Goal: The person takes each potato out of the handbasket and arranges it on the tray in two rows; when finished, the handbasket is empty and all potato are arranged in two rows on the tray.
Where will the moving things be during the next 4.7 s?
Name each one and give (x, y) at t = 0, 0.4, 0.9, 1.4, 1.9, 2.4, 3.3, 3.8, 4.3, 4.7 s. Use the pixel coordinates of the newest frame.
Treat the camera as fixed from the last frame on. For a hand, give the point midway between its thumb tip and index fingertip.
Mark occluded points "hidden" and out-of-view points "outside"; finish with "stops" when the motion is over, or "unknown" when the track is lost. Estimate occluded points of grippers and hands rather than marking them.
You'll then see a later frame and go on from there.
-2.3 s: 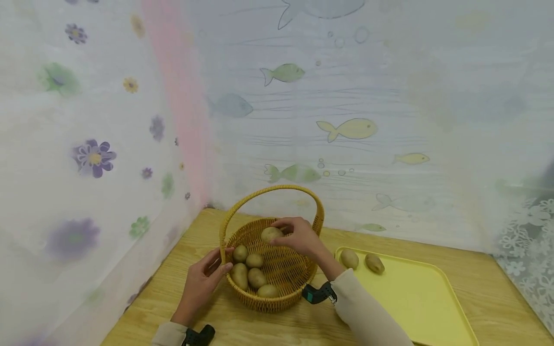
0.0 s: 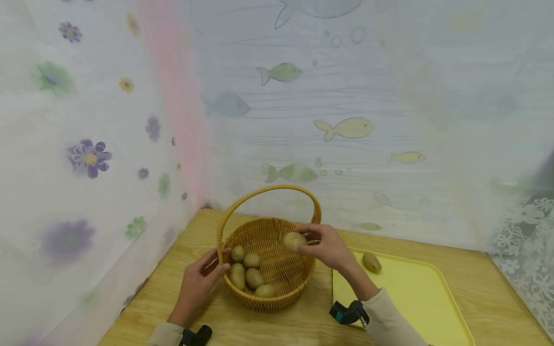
yellow-brown potato: (294, 240) (301, 240) (309, 239) (321, 239) (331, 241) (341, 243) (358, 246) (369, 249) (377, 252) (384, 252)
right hand: (291, 239) (298, 239) (306, 239) (318, 238) (329, 239) (338, 241) (355, 242) (365, 245) (374, 248) (379, 248)

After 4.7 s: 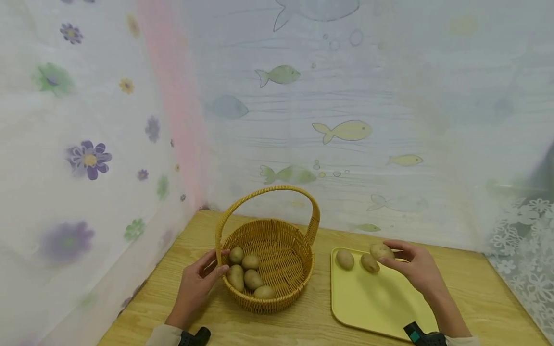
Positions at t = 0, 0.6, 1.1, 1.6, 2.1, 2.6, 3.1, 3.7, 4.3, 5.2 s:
yellow-brown potato: (382, 253) (388, 252) (392, 256) (394, 262) (394, 268) stops
right hand: (377, 249) (384, 250) (389, 254) (391, 259) (391, 265) (392, 264) (391, 264) (392, 257) (356, 246) (293, 234)

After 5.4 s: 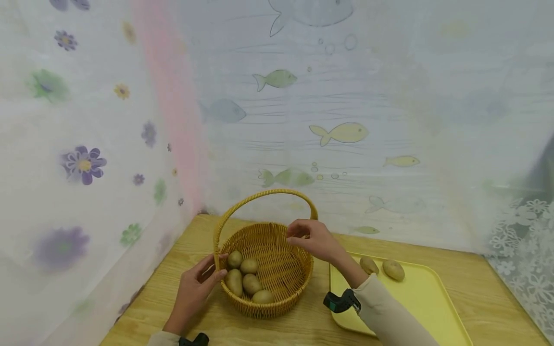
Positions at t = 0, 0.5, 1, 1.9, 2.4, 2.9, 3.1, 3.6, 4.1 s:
right hand: (283, 237) (270, 239) (259, 244) (248, 250) (245, 255) (245, 262) (245, 264) (245, 261) (247, 258)

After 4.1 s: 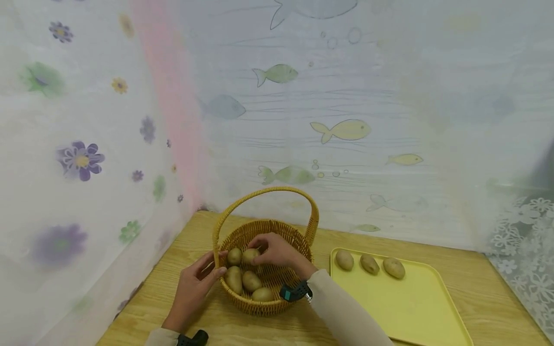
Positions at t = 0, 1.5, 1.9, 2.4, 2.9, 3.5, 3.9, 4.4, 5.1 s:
yellow-brown potato: (251, 257) (258, 244) (264, 242) (269, 242) (274, 242) (280, 243) (284, 243) (291, 244) (302, 247)
right hand: (247, 255) (252, 246) (257, 243) (263, 243) (267, 243) (274, 244) (277, 244) (284, 244) (297, 247)

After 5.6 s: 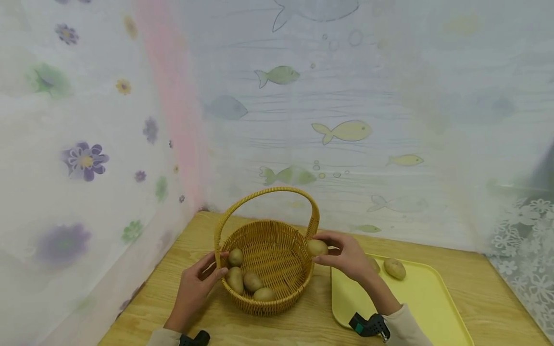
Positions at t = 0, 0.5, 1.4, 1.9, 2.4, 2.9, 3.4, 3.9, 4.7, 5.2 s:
yellow-brown potato: (318, 248) (332, 248) (355, 249) (367, 250) (378, 250) (386, 250) (399, 256) (410, 258) (421, 261) (424, 267)
right hand: (311, 247) (325, 249) (347, 249) (359, 248) (370, 248) (377, 248) (391, 253) (402, 255) (413, 259) (416, 264)

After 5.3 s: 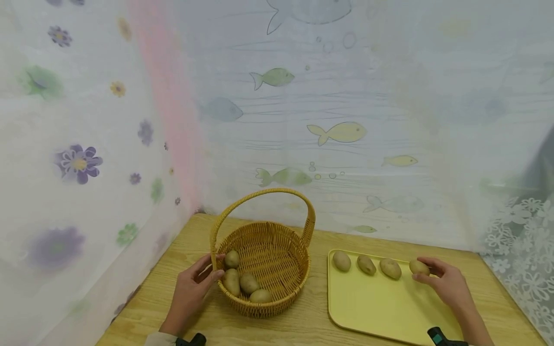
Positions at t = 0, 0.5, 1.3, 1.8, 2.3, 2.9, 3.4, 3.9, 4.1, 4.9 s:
right hand: (412, 265) (411, 270) (409, 272) (412, 271) (413, 269) (398, 249) (372, 239) (350, 242) (342, 242) (306, 240)

